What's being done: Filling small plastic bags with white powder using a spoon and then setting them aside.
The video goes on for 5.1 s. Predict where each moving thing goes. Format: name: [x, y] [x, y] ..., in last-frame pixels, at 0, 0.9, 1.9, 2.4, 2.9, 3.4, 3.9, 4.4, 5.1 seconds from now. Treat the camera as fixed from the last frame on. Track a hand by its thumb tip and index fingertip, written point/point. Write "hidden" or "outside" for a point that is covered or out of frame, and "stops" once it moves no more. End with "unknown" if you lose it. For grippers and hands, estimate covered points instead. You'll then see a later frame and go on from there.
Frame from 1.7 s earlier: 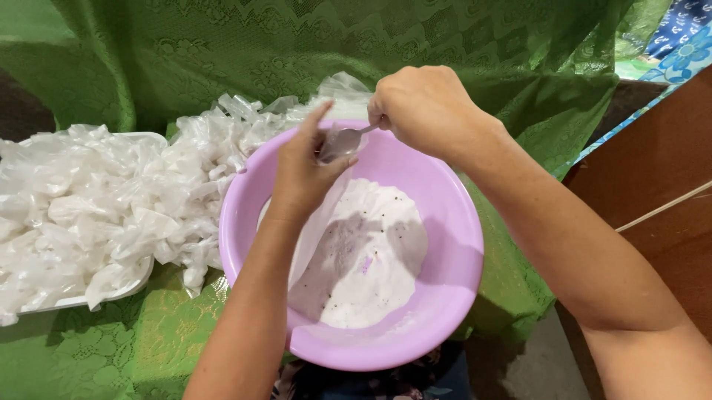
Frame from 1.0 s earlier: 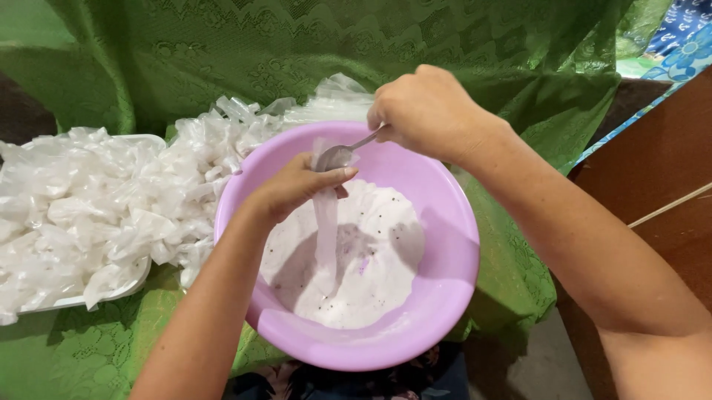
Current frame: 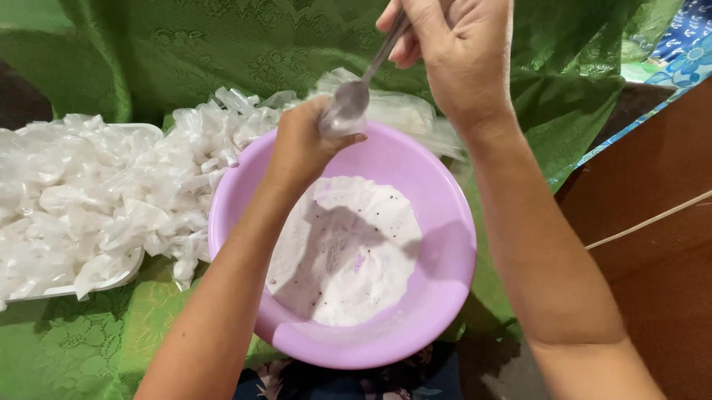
metal spoon: [379, 58] [389, 146] [376, 165] [401, 112] [357, 117] [424, 109] [378, 187] [362, 193] [420, 108]
small clear plastic bag: [332, 139] [309, 204] [314, 217] [315, 197] [311, 197] [349, 206] [327, 236] [329, 224] [333, 207]
left hand: [365, 139]/[342, 129] [331, 188]/[319, 175] [310, 191]/[311, 182] [338, 179]/[338, 165] [339, 169]/[330, 168] [372, 204]/[400, 151] [316, 205]/[312, 193] [310, 195]/[312, 177] [331, 184]/[318, 173]
right hand: outside/[382, 24] [416, 111]/[406, 113] [398, 129]/[394, 130] [459, 75]/[446, 80] [385, 81]/[373, 88] outside/[435, 33] [387, 149]/[383, 155] [377, 158]/[371, 161] [467, 53]/[459, 60]

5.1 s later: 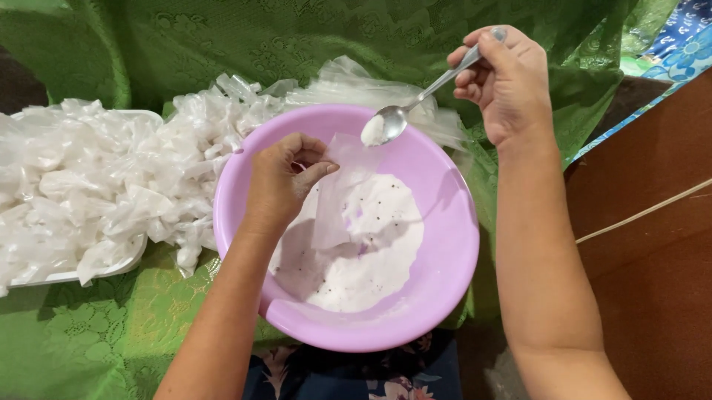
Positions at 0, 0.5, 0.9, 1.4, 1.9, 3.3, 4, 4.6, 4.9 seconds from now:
metal spoon: [428, 91] [358, 147] [378, 135] [392, 99] [367, 175] [400, 140] [389, 128] [405, 135] [398, 143]
small clear plastic bag: [340, 191] [323, 193] [322, 196] [319, 201] [318, 205] [333, 180] [340, 183] [339, 182] [340, 190]
left hand: [338, 168]/[326, 157] [311, 169]/[308, 164] [316, 171]/[314, 164] [313, 167]/[314, 165] [306, 164]/[305, 166] [332, 132]/[330, 134] [351, 145]/[357, 129] [348, 153]/[342, 128] [346, 160]/[341, 132]
right hand: [477, 36]/[469, 43] [391, 105]/[377, 112] [418, 108]/[407, 108] [436, 48]/[420, 54] [387, 144]/[382, 145] [384, 114]/[377, 109] [368, 125]/[363, 126] [375, 139]/[373, 118] [365, 151]/[364, 132]

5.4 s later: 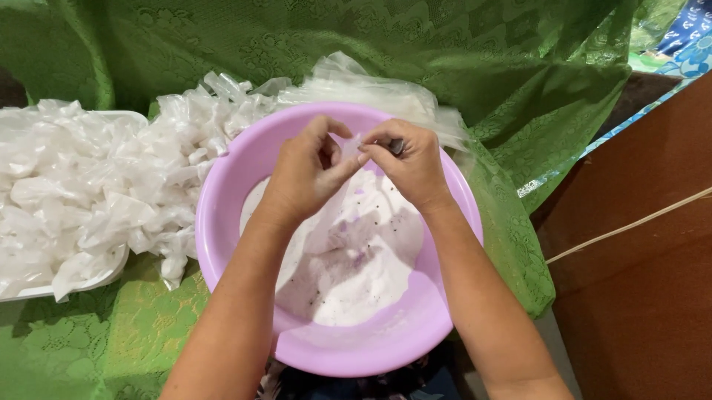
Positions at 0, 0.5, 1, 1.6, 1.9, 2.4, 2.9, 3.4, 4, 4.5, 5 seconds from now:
metal spoon: [395, 147] [372, 143] [384, 160] [395, 164] [403, 97] [408, 107] [390, 188] [413, 94] [404, 175] [406, 169] [368, 249]
small clear plastic bag: [334, 196] [330, 200] [319, 187] [327, 194] [328, 193] [325, 194] [326, 191] [325, 192] [329, 192] [330, 191] [352, 145]
left hand: [360, 163]/[349, 140] [337, 159]/[341, 166] [302, 142]/[302, 147] [322, 149]/[318, 154] [328, 146]/[326, 160] [324, 142]/[323, 152] [329, 146]/[323, 152] [328, 146]/[323, 151] [334, 147]/[328, 153] [325, 142]/[323, 151] [285, 164]/[309, 155]
right hand: [358, 146]/[358, 140] [346, 157]/[347, 156] [399, 129]/[389, 131] [433, 113]/[421, 120] [453, 35]/[436, 54] [444, 35]/[422, 57] [412, 138]/[403, 144] [458, 37]/[440, 51] [438, 127]/[424, 133] [408, 121]/[398, 134] [378, 94]/[381, 100]

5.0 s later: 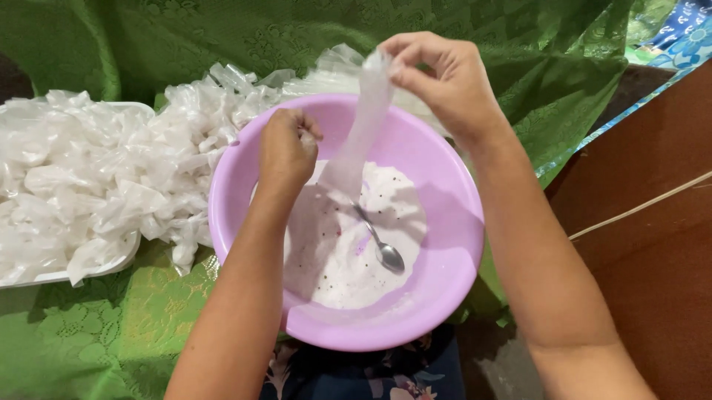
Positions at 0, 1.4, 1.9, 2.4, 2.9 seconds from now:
small clear plastic bag: [363, 128] [358, 143] [346, 149] [328, 128] [342, 139]
left hand: [294, 149]/[317, 141] [354, 159]/[345, 161] [330, 140]/[337, 125] [326, 132]/[324, 128] [358, 126]/[356, 146]
right hand: [387, 78]/[391, 83] [410, 108]/[399, 124] [328, 165]/[337, 166] [332, 154]/[335, 142] [349, 140]/[345, 139]

